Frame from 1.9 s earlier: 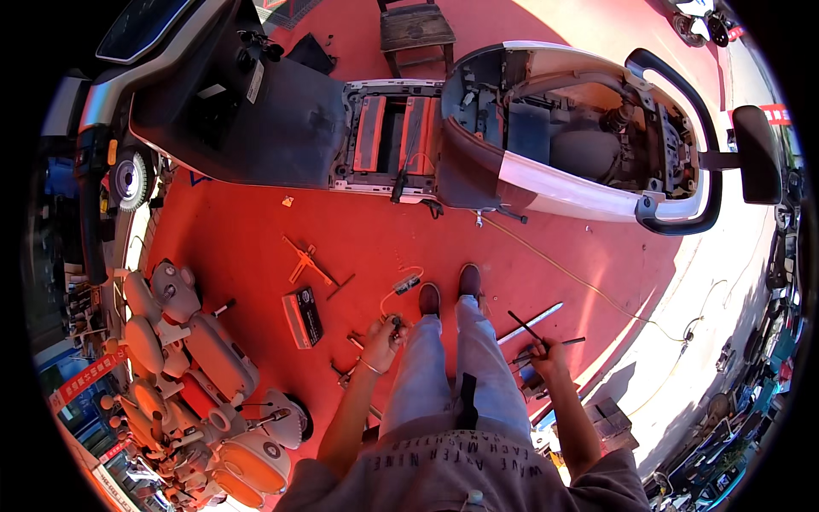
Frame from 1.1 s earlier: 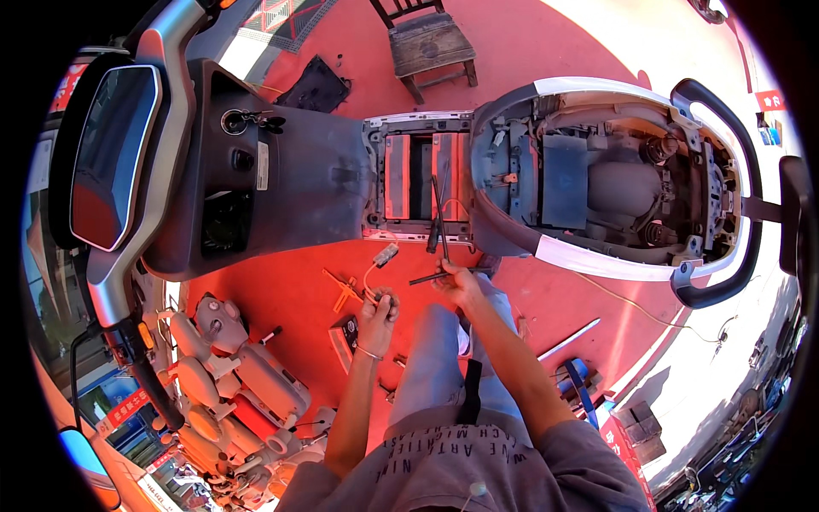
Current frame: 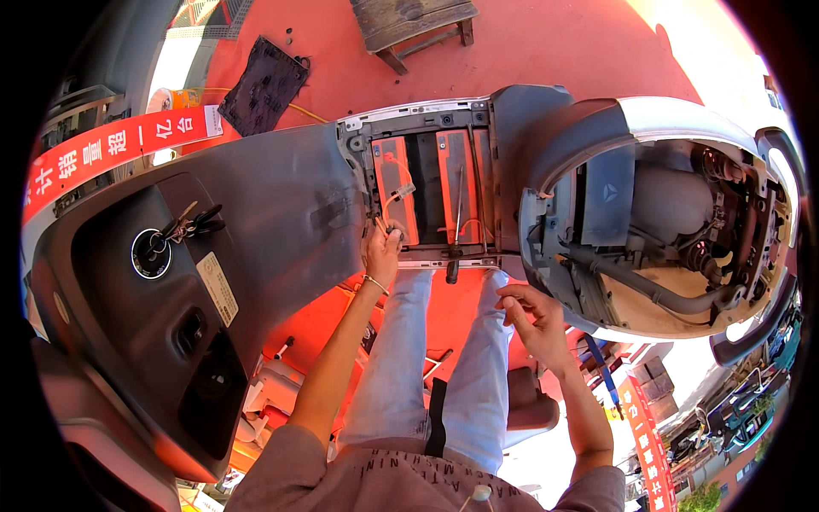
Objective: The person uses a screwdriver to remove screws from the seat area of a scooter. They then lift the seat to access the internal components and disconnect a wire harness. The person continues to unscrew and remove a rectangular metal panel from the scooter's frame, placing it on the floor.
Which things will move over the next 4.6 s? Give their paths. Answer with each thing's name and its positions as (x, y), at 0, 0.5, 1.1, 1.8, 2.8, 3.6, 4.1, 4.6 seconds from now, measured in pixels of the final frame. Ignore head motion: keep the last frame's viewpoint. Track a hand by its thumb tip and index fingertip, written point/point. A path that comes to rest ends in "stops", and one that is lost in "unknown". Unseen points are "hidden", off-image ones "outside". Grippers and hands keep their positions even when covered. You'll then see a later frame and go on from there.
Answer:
red wire with inline fuse holder: (401, 193) (376, 212) (371, 211) hidden hidden (374, 211) stops
long green-handled screwdriver: hidden hidden hidden (457, 118) (436, 95) (420, 89) (463, 57) (370, 171)
small black terminal cap: hidden hidden hidden (454, 75) (449, 98) (426, 83) (455, 46) (333, 175)
left hand: (396, 232)/(399, 229) (374, 244)/(377, 242) (365, 221)/(373, 225) (454, 87)/(451, 88) (445, 108)/(436, 108) (424, 89)/(416, 93) (462, 61)/(455, 63) (359, 152)/(375, 159)
right hand: (507, 300)/(504, 291) (616, 250)/(613, 242) (670, 138)/(659, 88) (687, 148)/(675, 114) (689, 162)/(685, 122) unknown

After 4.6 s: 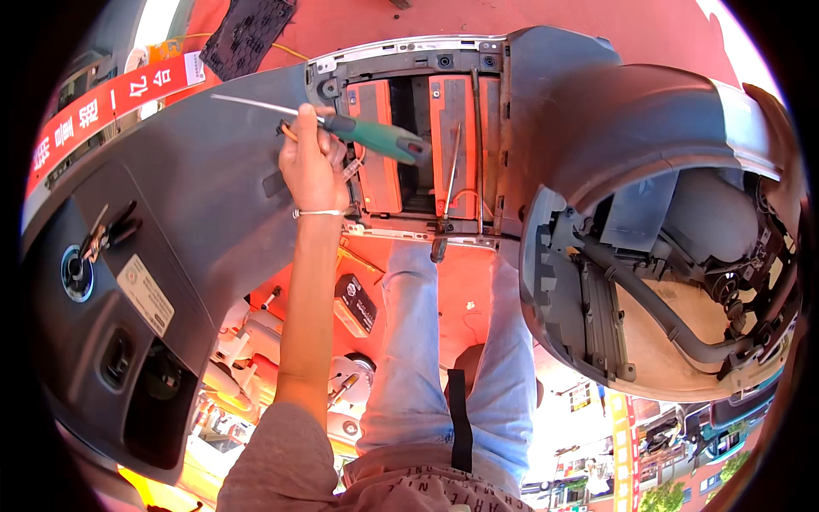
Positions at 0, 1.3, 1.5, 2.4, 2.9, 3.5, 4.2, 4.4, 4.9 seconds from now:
long green-handled screwdriver: (335, 123) (496, 389) (462, 369) (459, 330) (466, 322) (407, 330) (368, 275) (351, 275) (391, 294)
small red terminal cap: hidden (402, 317) (403, 331) hidden hidden hidden (399, 295) (385, 286) (387, 246)
small black terminal cap: (283, 128) hidden hidden hidden hidden hidden (405, 320) (412, 296) hidden
left hand: (321, 97)/(344, 106) (387, 304)/(403, 288) (390, 316)/(410, 304) (440, 325)/(466, 312) (450, 353)/(454, 334) (413, 348)/(413, 336) (389, 297)/(400, 290) (390, 276)/(401, 270) (390, 230)/(400, 225)

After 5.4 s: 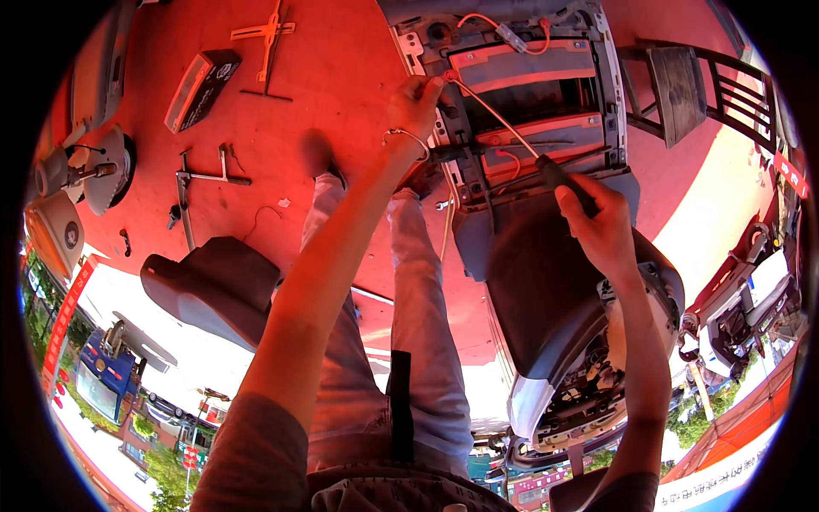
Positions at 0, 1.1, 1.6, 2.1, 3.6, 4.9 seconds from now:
long green-handled screwdriver: (541, 161) (545, 141) (547, 137) (542, 135) (521, 55) (549, 98)
small red terminal cap: (450, 77) (455, 62) (458, 63) (463, 66) (461, 60) (460, 59)
left hand: (437, 79)/(440, 89) (446, 68)/(449, 70) (451, 68)/(451, 66) (458, 68)/(456, 66) (466, 58)/(453, 64) (464, 65)/(473, 72)
right hand: (562, 191)/(563, 191) (583, 155)/(561, 170) (565, 167)/(570, 157) (560, 165)/(567, 150) (563, 70)/(560, 37) (598, 128)/(606, 99)

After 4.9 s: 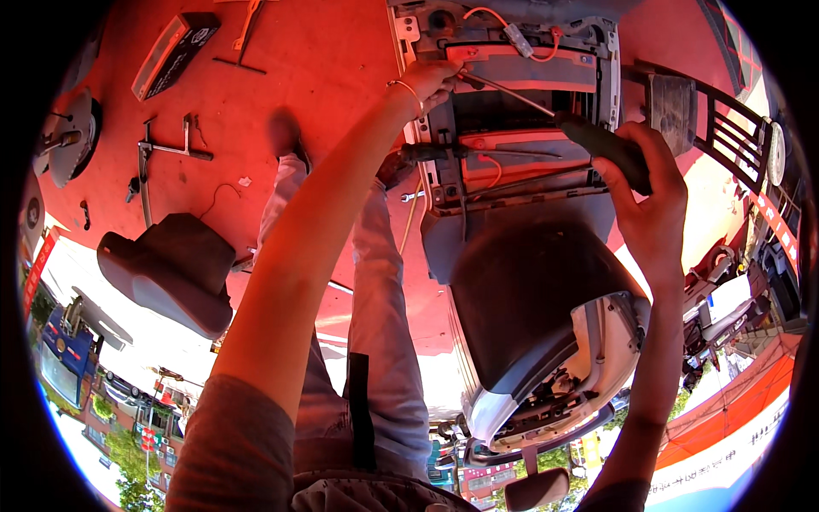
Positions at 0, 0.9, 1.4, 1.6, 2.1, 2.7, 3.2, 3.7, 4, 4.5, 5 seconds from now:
long green-handled screwdriver: (561, 119) (565, 134) (564, 132) (575, 135) (582, 128) (575, 126) (565, 119) (568, 122) (553, 96) (547, 72) (500, 45)
small black terminal cap: (471, 83) (465, 82) (469, 82) (470, 82) (442, 64) (440, 65) (438, 65) hidden hidden hidden hidden
left hand: (461, 60)/(469, 68) (458, 57)/(462, 67) (469, 65)/(464, 69) (465, 58)/(465, 65) (467, 60)/(455, 59) unknown
right hand: (606, 160)/(622, 133) (606, 175)/(616, 163) (605, 175)/(623, 154) (620, 172)/(626, 162) (629, 167)/(627, 160) (618, 161)/(622, 155) (607, 155)/(621, 146) (609, 159)/(621, 152) (596, 136)/(611, 109) (592, 98)/(598, 63) (553, 53)/(559, 12)

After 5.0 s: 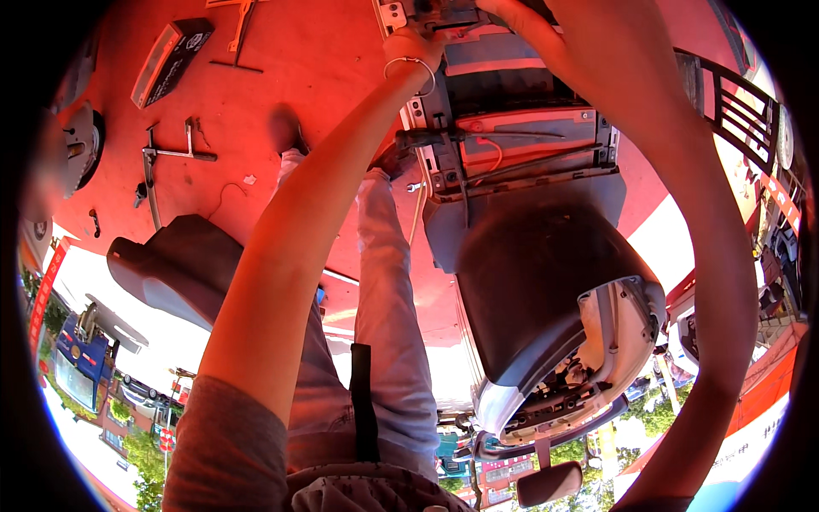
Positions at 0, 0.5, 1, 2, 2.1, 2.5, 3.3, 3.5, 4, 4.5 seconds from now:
long green-handled screwdriver: (468, 13) hidden hidden hidden hidden (655, 107) (681, 184) (676, 176) (676, 163) (660, 129)
left hand: (445, 33)/(426, 37) (405, 30)/(414, 39) (396, 66)/(410, 61) (361, 47)/(384, 54) (372, 46)/(394, 53) (438, 31)/(447, 38) (580, 32)/(582, 43) (581, 32)/(580, 42) (586, 31)/(574, 41) outside
right hand: (526, 14)/outside (531, 18)/outside (528, 25)/(563, 6) (526, 33)/(535, 31) (526, 31)/(537, 27) (676, 109)/(670, 115) (709, 219)/(686, 214) (698, 214)/(682, 209) (691, 207)/(680, 192) (673, 159)/(663, 152)

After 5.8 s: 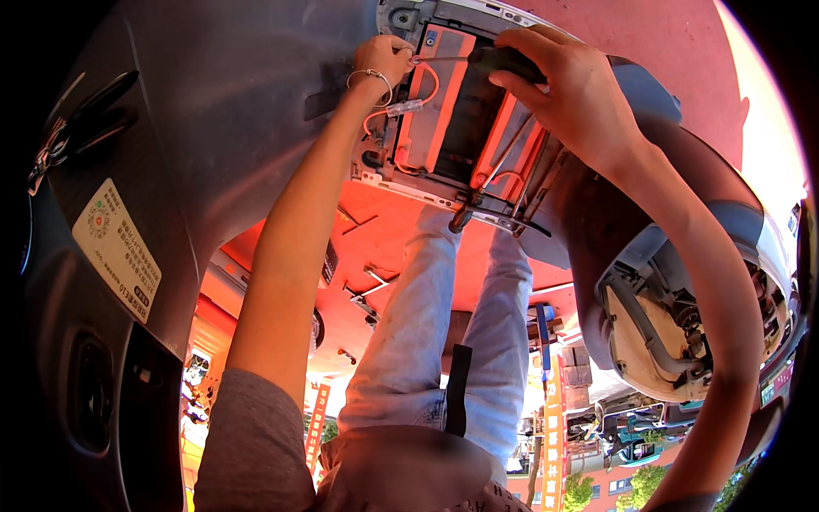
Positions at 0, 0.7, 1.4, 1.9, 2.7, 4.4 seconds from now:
long green-handled screwdriver: (476, 59) (466, 20) hidden hidden hidden hidden
left hand: (407, 50)/(409, 51) (426, 28)/(425, 29) (420, 30)/(420, 30) (425, 45)/(402, 34) (419, 27)/(401, 12) (444, 22)/outside
right hand: (497, 75)/(500, 45) (479, 21)/(493, 4) (459, 23)/(451, 20) (379, 5)/(375, 4) (400, 11)/(389, 6) (438, 30)/(452, 11)

